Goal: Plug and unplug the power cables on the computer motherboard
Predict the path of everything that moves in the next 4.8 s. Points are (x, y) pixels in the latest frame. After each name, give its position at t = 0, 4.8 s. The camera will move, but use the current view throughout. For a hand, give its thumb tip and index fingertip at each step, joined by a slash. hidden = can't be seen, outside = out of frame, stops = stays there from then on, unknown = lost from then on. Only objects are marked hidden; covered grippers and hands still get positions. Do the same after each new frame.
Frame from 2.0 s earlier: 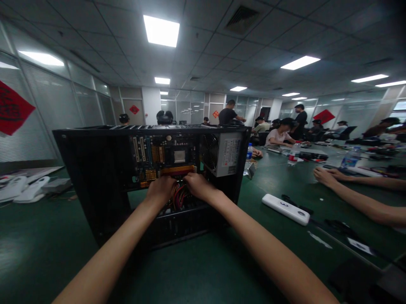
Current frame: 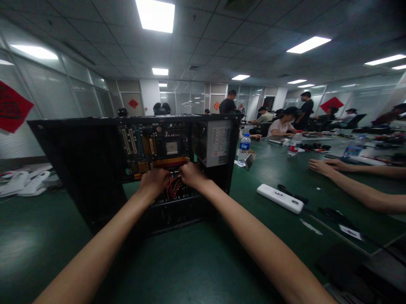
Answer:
black open computer case: (147, 173) (92, 198)
right hand: (184, 175)/(182, 177) (151, 181)/(156, 175)

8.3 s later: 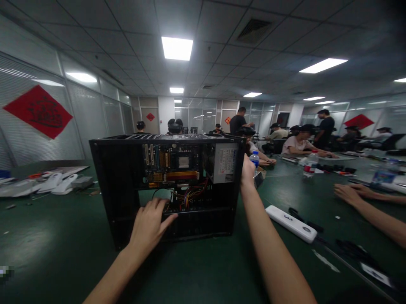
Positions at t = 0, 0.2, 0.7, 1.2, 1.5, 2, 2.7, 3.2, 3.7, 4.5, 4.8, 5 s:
multicolored power cable bundle with connector: (186, 196) (184, 196) (173, 200) (174, 196) (176, 189) (175, 189) (178, 186) stops
left hand: (174, 211)/(168, 202) (173, 203)/(173, 197) (172, 199)/(171, 204) (171, 197)/(175, 190) (172, 181)/(176, 175) (172, 182)/(174, 176) (177, 179)/(177, 174) (176, 182)/(177, 176) stops
right hand: (248, 148)/(239, 154) (278, 148)/(257, 159) (168, 206)/(169, 196) (173, 193)/(172, 186) (177, 180)/(175, 176) (175, 182)/(174, 176) (179, 177)/(180, 172) (179, 177)/(180, 173) (181, 175)/(183, 172) (183, 172)/(180, 172) (186, 181)/(176, 175) (188, 182)/(183, 178)

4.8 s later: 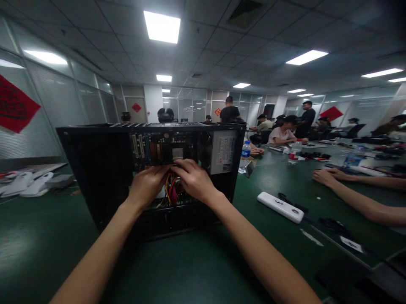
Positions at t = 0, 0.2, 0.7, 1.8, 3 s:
multicolored power cable bundle with connector: (172, 183) (173, 184) (177, 187) stops
left hand: (167, 175)/(171, 167) (168, 175)/(173, 168) (170, 181)/(172, 181) (173, 182)/(175, 181) (171, 180)/(170, 182)
right hand: (182, 174)/(170, 169) (183, 175)/(178, 172) (189, 177)/(186, 179) (187, 182)/(185, 181) (187, 187)/(183, 185)

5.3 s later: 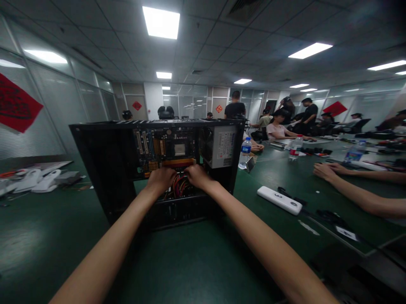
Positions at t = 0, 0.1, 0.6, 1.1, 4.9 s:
black open computer case: (162, 174) (162, 174) (162, 174) (162, 174) (124, 189)
right hand: (188, 175)/(184, 176) (189, 175)/(185, 176) (189, 176)/(185, 175) (189, 175)/(185, 175) (174, 182)/(171, 178)

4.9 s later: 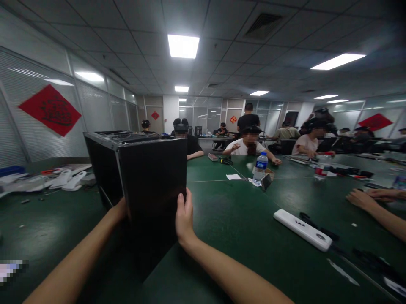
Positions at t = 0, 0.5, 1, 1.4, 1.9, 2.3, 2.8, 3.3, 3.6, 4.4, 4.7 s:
black open computer case: (136, 196) (136, 196) (134, 197) (133, 198) (152, 189) (181, 189) (178, 190) (175, 179) stops
multicolored power cable bundle with connector: hidden hidden (121, 204) (189, 198) (189, 198) (189, 198) (189, 198) (181, 198) (181, 197) (184, 191) (184, 187)
right hand: (182, 194)/(181, 189) (187, 199)/(185, 213) (186, 201)/(186, 216) (187, 200)/(187, 213) (205, 185)/(203, 196) unknown

